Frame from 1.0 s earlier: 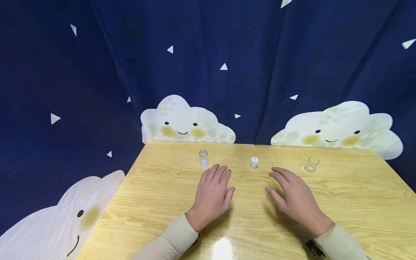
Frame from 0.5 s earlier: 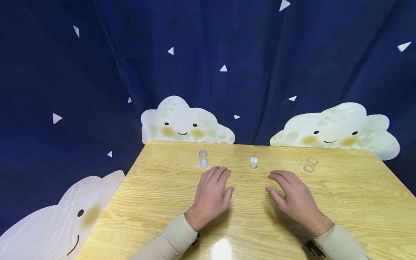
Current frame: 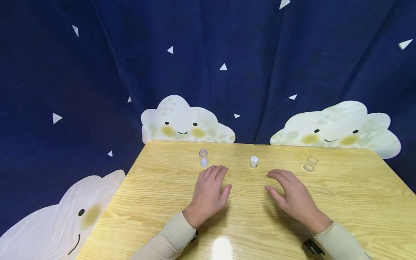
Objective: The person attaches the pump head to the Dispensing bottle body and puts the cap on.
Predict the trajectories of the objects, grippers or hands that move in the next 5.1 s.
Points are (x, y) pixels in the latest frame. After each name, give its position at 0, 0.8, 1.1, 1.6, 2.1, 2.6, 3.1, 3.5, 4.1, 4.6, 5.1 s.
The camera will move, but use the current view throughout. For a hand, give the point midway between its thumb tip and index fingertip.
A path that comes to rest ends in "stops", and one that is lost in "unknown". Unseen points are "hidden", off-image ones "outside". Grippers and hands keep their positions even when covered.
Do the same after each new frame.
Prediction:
left hand: (231, 177) (227, 173) (220, 170) (213, 166) (206, 160) (205, 155) (203, 153) (206, 152) stops

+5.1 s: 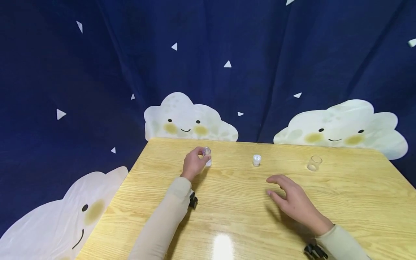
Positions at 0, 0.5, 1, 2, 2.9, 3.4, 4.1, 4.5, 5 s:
clear dispensing bottle body: (208, 156) (208, 156) (209, 156) (209, 157) (217, 161) (220, 161) (220, 161) stops
left hand: (210, 153) (210, 153) (211, 152) (212, 153) (221, 159) (225, 159) stops
right hand: (269, 186) (270, 185) (272, 184) (273, 183) (274, 184) (275, 183) stops

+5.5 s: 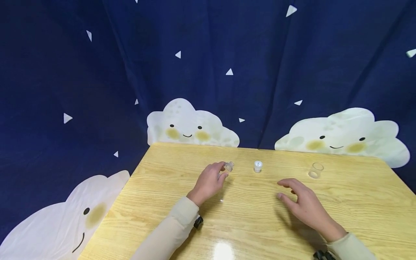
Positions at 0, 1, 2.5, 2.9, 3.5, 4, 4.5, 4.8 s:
clear dispensing bottle body: (226, 170) (232, 174) (237, 178) stops
left hand: (229, 168) (236, 175) (240, 179) (241, 181) stops
right hand: (279, 188) (280, 188) (280, 184) (278, 181) (276, 173) (273, 169) (271, 167) (269, 163)

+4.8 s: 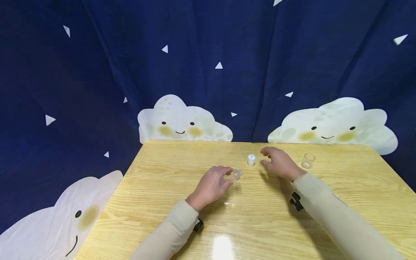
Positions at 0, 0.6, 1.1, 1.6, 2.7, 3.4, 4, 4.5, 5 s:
white pump head: (252, 160) (252, 160) (252, 159) (252, 159) (252, 158) (253, 157) (257, 160) (261, 160) (264, 162)
right hand: (263, 157) (258, 154) (254, 157) (253, 158) (253, 158) (252, 158) (257, 160) (261, 160) (264, 161)

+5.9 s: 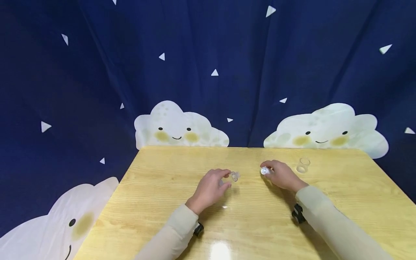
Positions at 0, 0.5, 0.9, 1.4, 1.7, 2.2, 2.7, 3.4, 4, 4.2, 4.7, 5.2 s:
white pump head: (265, 170) (265, 173) (266, 173) (268, 174) (268, 175) (269, 176) (272, 177) (272, 175) (270, 176) (270, 176) (264, 173) (262, 172)
right hand: (264, 170) (264, 172) (265, 172) (267, 173) (268, 173) (268, 175) (271, 176) (270, 175) (268, 176) (268, 175) (263, 174) (262, 173)

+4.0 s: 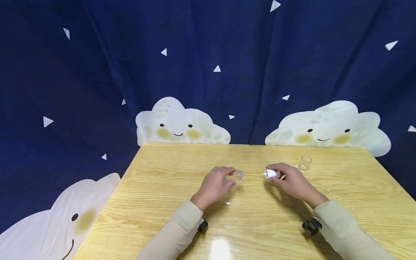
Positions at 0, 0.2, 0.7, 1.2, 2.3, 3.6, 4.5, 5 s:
white pump head: (272, 173) (271, 173) (265, 170) (264, 169) (260, 172) (256, 172) stops
right hand: (270, 173) (270, 172) (265, 171) (263, 170) (260, 173) (257, 173) stops

